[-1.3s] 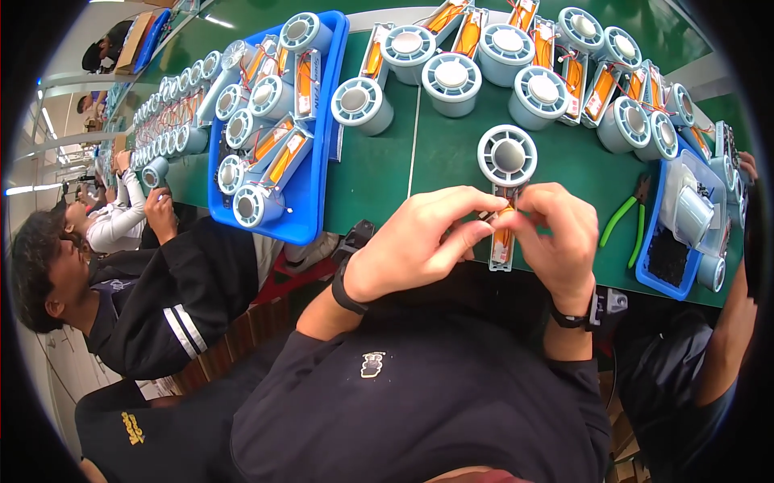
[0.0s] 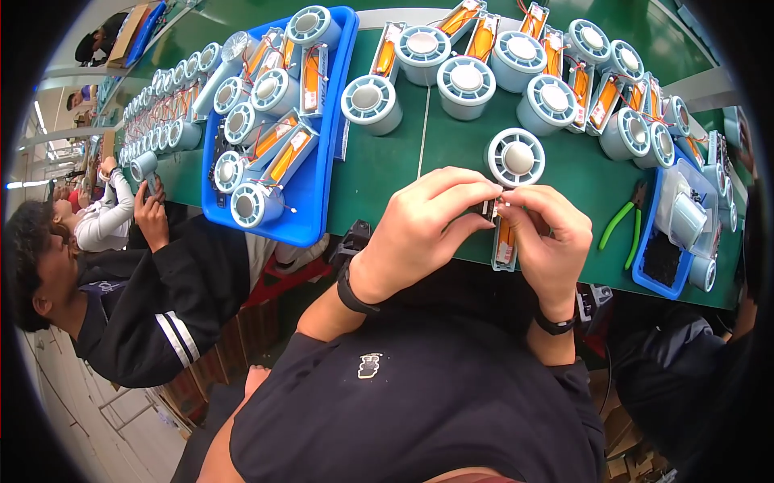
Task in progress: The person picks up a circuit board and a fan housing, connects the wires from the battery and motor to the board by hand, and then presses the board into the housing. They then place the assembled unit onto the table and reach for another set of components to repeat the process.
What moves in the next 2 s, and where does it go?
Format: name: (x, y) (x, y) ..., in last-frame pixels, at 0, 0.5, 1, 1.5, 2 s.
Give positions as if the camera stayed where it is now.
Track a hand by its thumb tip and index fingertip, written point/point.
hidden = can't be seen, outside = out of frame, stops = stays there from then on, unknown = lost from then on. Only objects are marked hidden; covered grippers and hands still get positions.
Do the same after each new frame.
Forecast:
small dark circuit board: (489, 209) (494, 220) (495, 220) (480, 210) (467, 200)
left hand: (480, 222)/(495, 189) (486, 224)/(504, 196) (490, 224)/(503, 199) (493, 226)/(505, 206) (479, 222)/(495, 198)
right hand: (505, 204)/(506, 192) (511, 211)/(508, 200) (508, 210)/(507, 205) (507, 221)/(505, 210) (515, 198)/(524, 178)

